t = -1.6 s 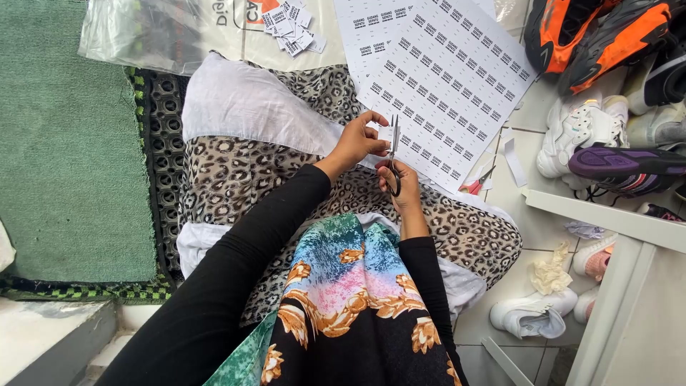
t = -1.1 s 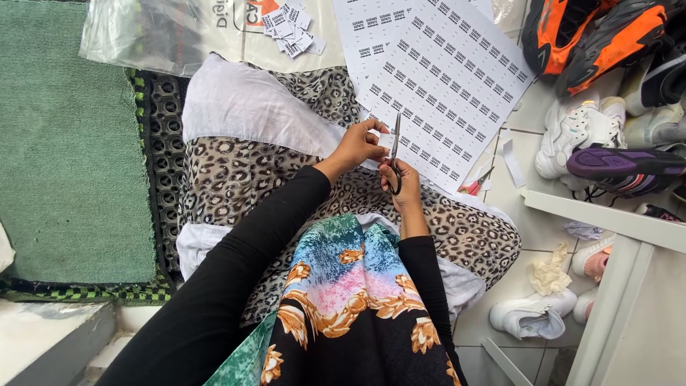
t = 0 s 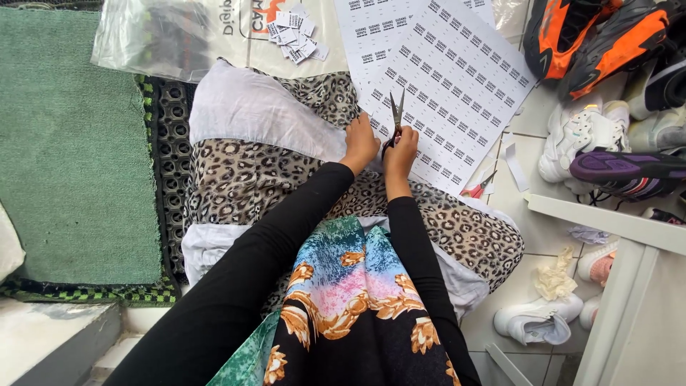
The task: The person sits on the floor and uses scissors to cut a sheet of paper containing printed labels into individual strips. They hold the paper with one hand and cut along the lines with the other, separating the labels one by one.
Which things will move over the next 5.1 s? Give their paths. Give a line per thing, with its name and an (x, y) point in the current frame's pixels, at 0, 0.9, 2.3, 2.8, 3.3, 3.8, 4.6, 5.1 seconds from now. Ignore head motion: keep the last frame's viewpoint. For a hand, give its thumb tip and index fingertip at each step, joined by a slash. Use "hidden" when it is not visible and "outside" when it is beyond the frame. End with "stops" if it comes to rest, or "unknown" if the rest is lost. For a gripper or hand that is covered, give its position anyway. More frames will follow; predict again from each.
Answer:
black-handled scissors: (397, 129) (413, 124) (415, 185) (401, 178) (400, 173) stops
sheet of printed labels: (448, 94) (455, 89) (425, 64) (421, 68) (419, 77) (421, 79) (423, 78) (426, 82)
left hand: (376, 139)/(365, 118) (385, 128)/(388, 111) (387, 139)/(377, 117) (386, 148)/(378, 131) (390, 152)/(381, 135) stops
right hand: (390, 144)/(399, 134) (397, 132)/(408, 128) (400, 187)/(402, 191) (391, 182)/(387, 184) (393, 177)/(386, 177) stops

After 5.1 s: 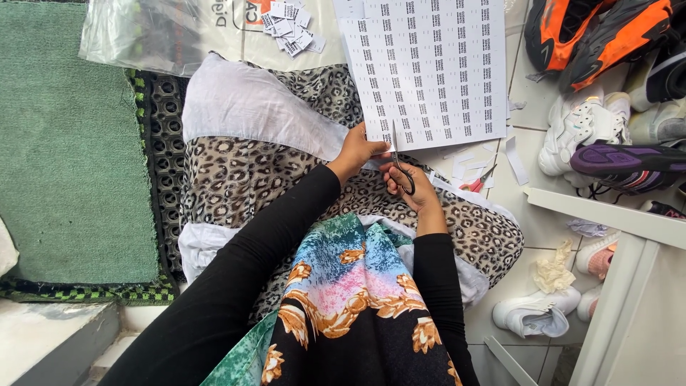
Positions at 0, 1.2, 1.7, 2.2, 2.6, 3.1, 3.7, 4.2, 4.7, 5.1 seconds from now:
left hand: (392, 146)/(383, 128) (390, 135)/(385, 132) (391, 139)/(388, 138) (383, 126)/(381, 128) (389, 126)/(386, 130) (387, 123)/(386, 132) (392, 128)/(388, 136) stops
right hand: (389, 167)/(385, 168) (386, 163)/(384, 170) (385, 164)/(386, 173) (387, 171)/(385, 179) (399, 157)/(396, 175) (401, 154)/(398, 169) (399, 153)/(395, 166) stops

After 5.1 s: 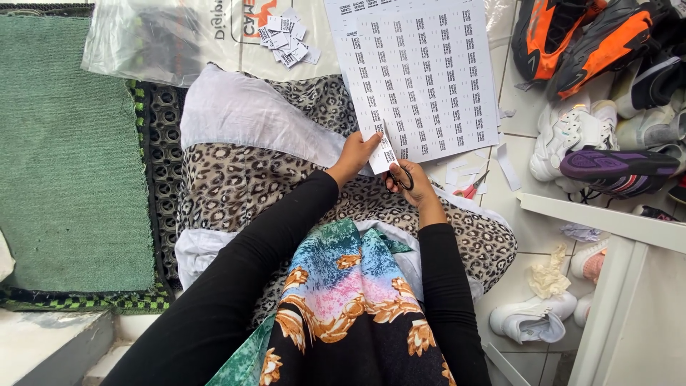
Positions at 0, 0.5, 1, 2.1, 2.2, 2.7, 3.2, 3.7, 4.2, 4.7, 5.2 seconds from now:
sheet of printed labels: (418, 88) (419, 88) (420, 89) (420, 94) (421, 96) (423, 97) (424, 99) (423, 102) (428, 104) stops
left hand: (387, 135)/(385, 143) (380, 125)/(379, 130) (380, 131)/(380, 135) (376, 127)/(377, 134) (381, 131)/(381, 137) (382, 131)/(380, 139) (385, 134)/(383, 143) (376, 127)/(375, 133) (381, 132)/(378, 139) (379, 124)/(377, 133) (380, 126)/(378, 132)

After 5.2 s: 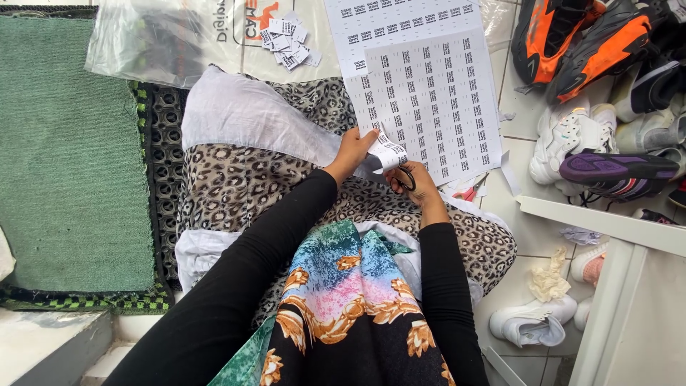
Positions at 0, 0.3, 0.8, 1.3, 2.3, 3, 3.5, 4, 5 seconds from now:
black-handled scissors: (403, 176) (401, 176) (402, 180) (405, 181) (407, 182) hidden hidden hidden (408, 160)
sheet of printed labels: (427, 109) (428, 111) (428, 113) (432, 115) (429, 117) (435, 124) stops
narrow strip of printed labels: hidden hidden hidden hidden (383, 148) (388, 159) stops
right hand: (386, 169)/(388, 172) (382, 170)/(386, 174) (383, 171)/(388, 177) (383, 170)/(387, 177) (389, 175)/(390, 179) (388, 168)/(384, 163) (388, 168)/(383, 159) (387, 165)/(383, 154) (386, 160)/(381, 149)

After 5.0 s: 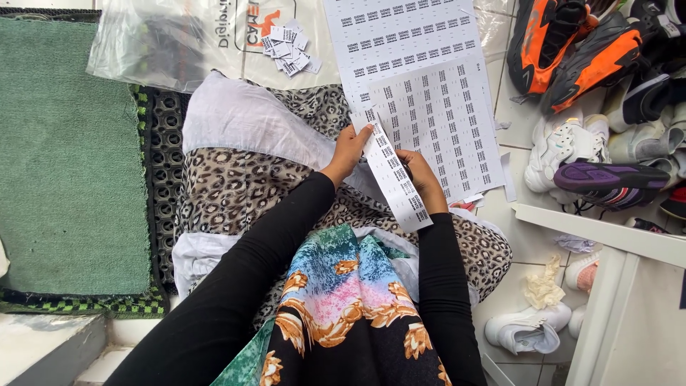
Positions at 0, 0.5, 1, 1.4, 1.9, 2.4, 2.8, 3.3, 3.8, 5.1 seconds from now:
black-handled scissors: (406, 167) (406, 166) (405, 163) (405, 162) (402, 158) (400, 154) (395, 151) (439, 164) (477, 168) (408, 180)
narrow strip of printed labels: (390, 169) (392, 171) (394, 173) (394, 173) (392, 173) (391, 170) (391, 177) (382, 149) (409, 142) (397, 121)
left hand: (374, 125)/(375, 133) (378, 130)/(378, 137) (377, 129)/(378, 135) (377, 128)/(378, 133) (379, 130)/(380, 136) (380, 131)/(379, 138) (377, 133)/(378, 140) (347, 123)/(353, 125) (366, 121)/(366, 102) (356, 124)/(358, 110)
right hand: (385, 166)/(380, 155) (383, 161)/(380, 152) (382, 161)/(379, 151) (382, 160)/(379, 150) (383, 159)/(383, 153) (383, 146)/(382, 151) (379, 153)/(381, 155) (421, 173)/(422, 161) (455, 167)/(467, 153) (385, 177)/(399, 165)

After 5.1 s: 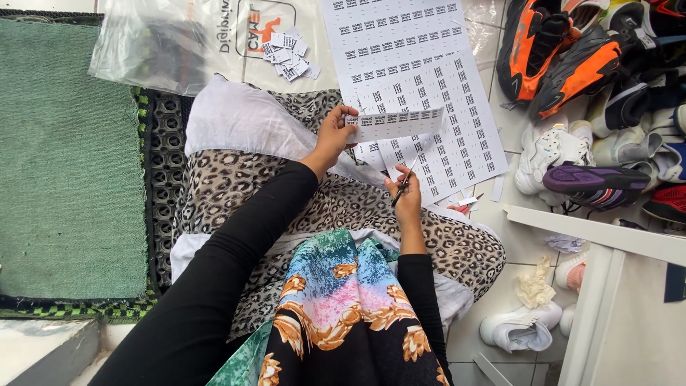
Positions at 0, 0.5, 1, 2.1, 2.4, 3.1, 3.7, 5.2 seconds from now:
black-handled scissors: (405, 181) (383, 181) (386, 178) stops
narrow strip of printed labels: (394, 124) (380, 109) (378, 102) (384, 97) (384, 98) (384, 98) (388, 101) (394, 108)
left hand: (355, 127)/(357, 114) (368, 139)/(366, 112) (374, 146)/(376, 122) (376, 152)/(373, 111) (375, 152)/(373, 111) (376, 152)/(373, 110) (376, 155)/(375, 112) (378, 164)/(380, 121)
right hand: (383, 178)/(397, 168) (368, 183)/(372, 179) (374, 180)/(373, 174) (383, 178)/(376, 171) (384, 178)/(376, 170) (383, 179)/(378, 175) stops

